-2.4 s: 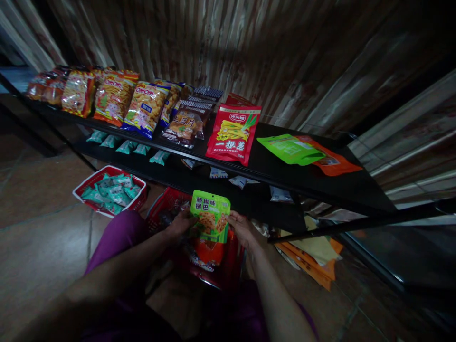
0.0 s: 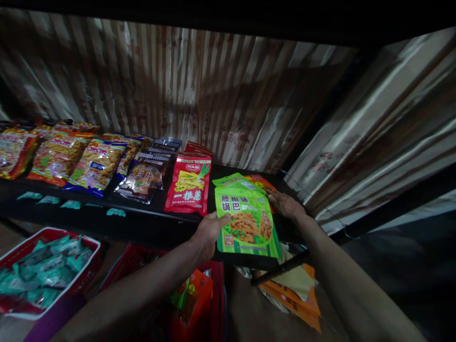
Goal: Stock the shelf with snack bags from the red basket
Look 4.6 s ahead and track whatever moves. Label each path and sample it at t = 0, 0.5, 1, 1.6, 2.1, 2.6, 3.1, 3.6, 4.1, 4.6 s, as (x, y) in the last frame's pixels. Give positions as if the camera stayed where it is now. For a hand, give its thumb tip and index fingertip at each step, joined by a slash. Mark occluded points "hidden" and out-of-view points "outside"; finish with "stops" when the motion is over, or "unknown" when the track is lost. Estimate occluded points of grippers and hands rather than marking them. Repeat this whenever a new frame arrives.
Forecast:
green rice cracker snack bag: (245, 221) (246, 244) (233, 270) (246, 212) (232, 218) (221, 245) (219, 257) (209, 261) (223, 259) (229, 264)
pair of green snack bags: (234, 180) (234, 180) (234, 187) (267, 190) (273, 197) stops
orange snack bag: (264, 185) (288, 203) (294, 216) stops
left hand: (233, 225)/(236, 222) (232, 244)/(237, 242) (220, 265)/(224, 262) (234, 215)/(235, 213) (219, 223)/(220, 218) (204, 246)/(208, 246) (202, 258)/(207, 258) (191, 260)/(194, 264) (205, 257)/(209, 261) (209, 264)/(212, 267)
right hand: (272, 204)/(269, 200) (272, 204)/(270, 198) (256, 202)/(247, 195) (288, 206)/(282, 201) (262, 232)/(255, 226) (245, 257)/(241, 251) (248, 252)/(246, 250) (230, 261)/(227, 253) (242, 257)/(238, 255) (251, 260)/(246, 256)

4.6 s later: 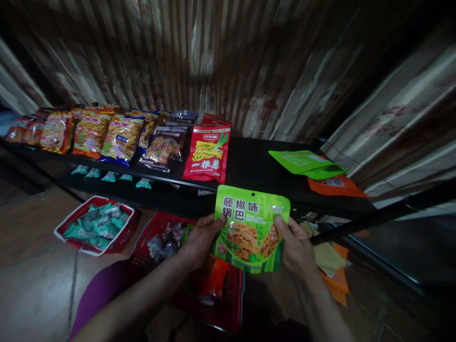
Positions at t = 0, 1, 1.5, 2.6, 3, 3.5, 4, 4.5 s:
green rice cracker snack bag: (250, 228) (258, 209) (254, 190) (246, 176) (245, 176) (244, 177) (245, 179) (249, 180)
left hand: (229, 225)/(233, 230) (240, 207)/(242, 206) (230, 204)/(236, 205) (223, 198)/(229, 195) (225, 201)/(230, 194) (231, 209)/(234, 194) (226, 203)/(233, 201) (227, 205)/(238, 202)
right hand: (276, 226)/(270, 224) (282, 220)/(277, 208) (277, 196)/(271, 192) (264, 212)/(267, 199) (264, 214)/(266, 203) (267, 209)/(265, 201) (272, 207)/(274, 205) (282, 205)/(277, 202)

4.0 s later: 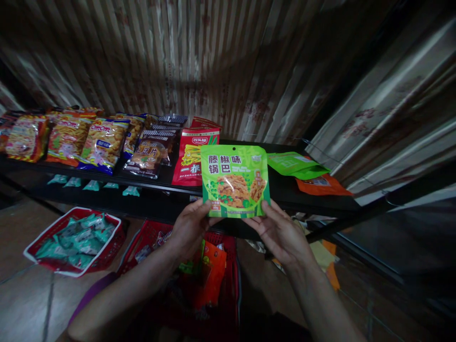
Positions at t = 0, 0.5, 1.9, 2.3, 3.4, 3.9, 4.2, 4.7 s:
green rice cracker snack bag: (234, 181) (239, 181) (230, 200) (235, 209) (239, 209) (233, 201) (241, 197) (233, 186)
left hand: (216, 207)/(223, 205) (217, 210)/(228, 206) (211, 210)/(224, 209) (211, 207)/(220, 209) (214, 216)/(220, 212) (209, 211)/(216, 207) (219, 223)/(223, 214) (208, 209)/(214, 202)
right hand: (262, 209)/(264, 206) (273, 207)/(268, 203) (214, 259)/(200, 243) (272, 215)/(277, 196) (267, 205)/(264, 199) (262, 210)/(259, 204) (268, 206)/(268, 203) (252, 219)/(250, 203)

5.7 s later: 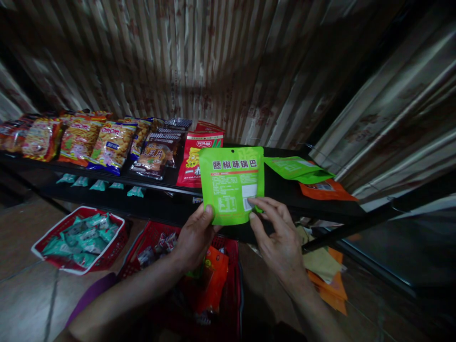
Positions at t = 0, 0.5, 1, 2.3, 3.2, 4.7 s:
green rice cracker snack bag: (232, 185) (237, 185) (264, 193) (249, 201) (232, 206) (235, 204)
left hand: (215, 213)/(221, 207) (220, 224)/(225, 207) (245, 264)/(250, 222) (216, 214)/(223, 206) (206, 207)/(212, 202) (215, 219)/(218, 208)
right hand: (256, 223)/(249, 208) (242, 234)/(250, 202) (240, 245)/(257, 206) (271, 208)/(253, 202) (251, 216)/(242, 216) (259, 210)/(248, 212)

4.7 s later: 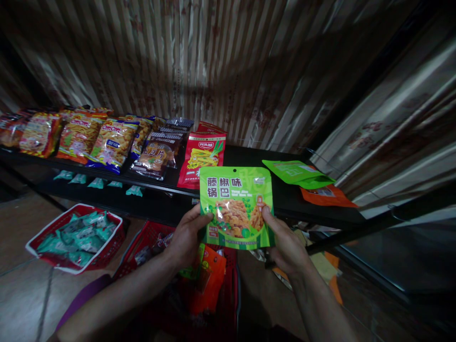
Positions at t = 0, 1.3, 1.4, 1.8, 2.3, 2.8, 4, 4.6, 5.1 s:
green rice cracker snack bag: (237, 207) (238, 197) (237, 195) (235, 192) (235, 192) (237, 192) (237, 189) (241, 188) (242, 188)
left hand: (217, 223)/(220, 211) (223, 228)/(225, 208) (222, 224)/(223, 206) (221, 220)/(222, 203) (222, 220)/(222, 202) (222, 218)/(223, 201) (222, 214)/(224, 202) (228, 216)/(229, 201) (225, 218)/(228, 202)
right hand: (261, 214)/(249, 216) (265, 217)/(255, 213) (261, 220)/(254, 210) (255, 226)/(253, 208) (260, 224)/(255, 208) (260, 229)/(264, 198) (258, 226)/(265, 196) (268, 221)/(269, 196) (271, 219)/(269, 195)

